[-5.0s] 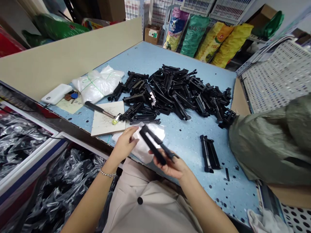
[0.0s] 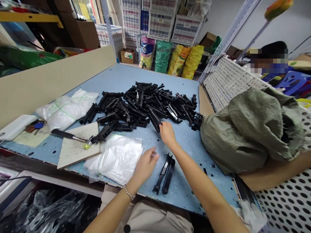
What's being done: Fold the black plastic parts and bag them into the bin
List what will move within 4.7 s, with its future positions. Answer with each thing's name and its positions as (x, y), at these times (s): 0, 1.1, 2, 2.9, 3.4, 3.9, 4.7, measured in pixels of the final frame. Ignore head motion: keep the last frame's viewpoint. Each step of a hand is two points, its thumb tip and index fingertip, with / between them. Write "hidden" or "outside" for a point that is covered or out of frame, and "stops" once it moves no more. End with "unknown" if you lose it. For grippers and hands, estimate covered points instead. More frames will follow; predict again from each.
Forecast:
black plastic folding part: (155, 119) (151, 153) (147, 155) (155, 171) stops
black plastic folding part: hidden hidden hidden (159, 145) (151, 149) (140, 150) (154, 175)
left hand: (158, 153)/(156, 146) (154, 149)/(155, 148) (150, 156)/(147, 142) (162, 144)/(164, 139) (152, 142)/(153, 140) (147, 150)/(142, 142) unknown
right hand: (160, 127)/(160, 126) (159, 167)/(159, 170) (158, 134)/(159, 144) (167, 138)/(166, 139) (156, 165)/(155, 168) (150, 141)/(149, 148) (159, 142)/(158, 143)

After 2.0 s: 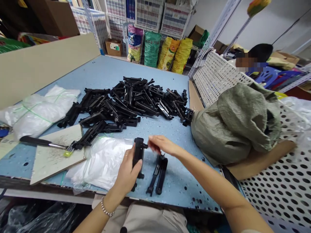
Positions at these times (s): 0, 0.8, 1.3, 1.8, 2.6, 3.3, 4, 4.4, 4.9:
black plastic folding part: (138, 161) (168, 179) stops
black plastic folding part: hidden (150, 150) (141, 155) (129, 156) (158, 177) stops
black plastic folding part: hidden hidden hidden hidden (139, 148) (129, 158) (145, 177) stops
black plastic folding part: hidden hidden hidden hidden hidden hidden (150, 118) (144, 147) (140, 163)
left hand: (141, 160)/(138, 144) (153, 147)/(155, 140) (143, 145)/(144, 142) (138, 153)/(132, 144) unknown
right hand: (149, 135)/(150, 146) (158, 139)/(157, 140) (148, 170)/(147, 173) (141, 143)/(140, 150) (150, 145)/(149, 145) (139, 161)/(143, 165) (158, 120)/(156, 120) (155, 162)/(152, 153) (151, 152)/(154, 154)

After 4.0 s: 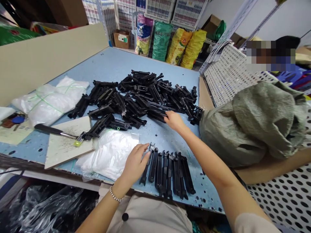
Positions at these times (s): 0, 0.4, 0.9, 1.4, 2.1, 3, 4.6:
black plastic folding part: (150, 166) (150, 166) (150, 166) (150, 166) (150, 166) (150, 166) (151, 156)
black plastic folding part: (157, 114) (151, 143) (147, 159) (141, 162) (157, 156) (130, 141) hidden
clear plastic bag: hidden hidden hidden hidden (121, 153) (114, 158) hidden
left hand: (149, 154)/(150, 146) (153, 136)/(152, 135) (155, 152)/(153, 146) (149, 151)/(147, 153) (134, 154)/(125, 148) (109, 150)/(106, 152) outside
right hand: (165, 117)/(164, 117) (162, 159)/(159, 150) (158, 149)/(160, 150) (164, 170)/(166, 168) (153, 169)/(153, 172) (130, 145)/(129, 148) (152, 153)/(156, 146)

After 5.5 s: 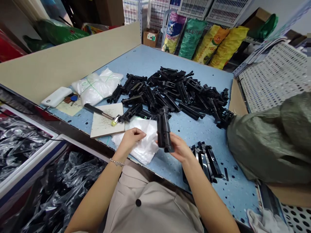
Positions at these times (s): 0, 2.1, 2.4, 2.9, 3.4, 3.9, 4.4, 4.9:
black plastic folding part: hidden (177, 163) (175, 137) (164, 125) (160, 126) (151, 128) (150, 129) (153, 127)
left hand: (147, 134)/(144, 136) (106, 161)/(99, 166) (154, 137)/(153, 139) (153, 138)/(149, 137) (149, 136)/(146, 137) (147, 138)/(146, 138) (146, 138)/(140, 139) (144, 138)/(142, 138)
right hand: (165, 135)/(162, 135) (186, 154)/(178, 153) (181, 145)/(176, 140) (163, 133)/(159, 132) (161, 136)/(157, 137) (153, 136)/(150, 137) (151, 138)/(150, 137) (153, 136)/(151, 136)

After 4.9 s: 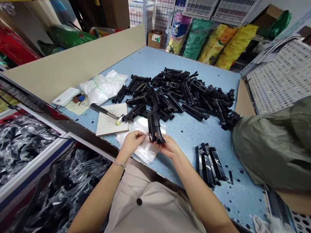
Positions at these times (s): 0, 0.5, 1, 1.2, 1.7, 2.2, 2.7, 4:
black plastic folding part: (155, 127) (154, 129) (154, 131) (152, 130) (151, 130) (156, 130) (152, 130) (163, 131)
left hand: (146, 137)/(145, 138) (144, 136)/(141, 137) (145, 136)/(141, 137) (146, 137)/(144, 138) (142, 136)/(141, 133) (143, 137)/(140, 137) (141, 133)/(134, 135) (134, 138)/(139, 131)
right hand: (155, 136)/(154, 136) (153, 138)/(152, 138) (154, 140)/(151, 139) (153, 140)/(152, 139) (152, 140)/(149, 140) (156, 140)/(152, 139) (152, 139)/(149, 139) (160, 141)/(157, 142)

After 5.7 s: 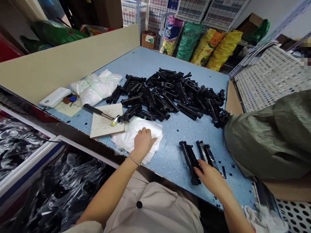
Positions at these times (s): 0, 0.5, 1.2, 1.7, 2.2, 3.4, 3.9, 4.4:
black plastic folding part: (190, 162) (168, 132) (155, 130) (163, 129) (149, 131) (147, 144) (128, 171) hidden
clear plastic bag: (144, 139) (145, 140) (143, 142) (144, 142) (140, 145) (141, 143) (122, 154) hidden
left hand: (156, 138)/(151, 138) (145, 133)/(143, 135) (148, 136)/(146, 137) (139, 132)/(134, 132) (138, 132)/(134, 126) (132, 141)/(136, 125) (128, 179)/(136, 167) (93, 171)/(91, 174)
right hand: (196, 168)/(195, 164) (167, 140)/(162, 140) (155, 137)/(153, 137) (161, 136)/(159, 136) (149, 138)/(143, 137) (152, 150)/(147, 147) (137, 169)/(130, 159) (214, 165)/(214, 161)

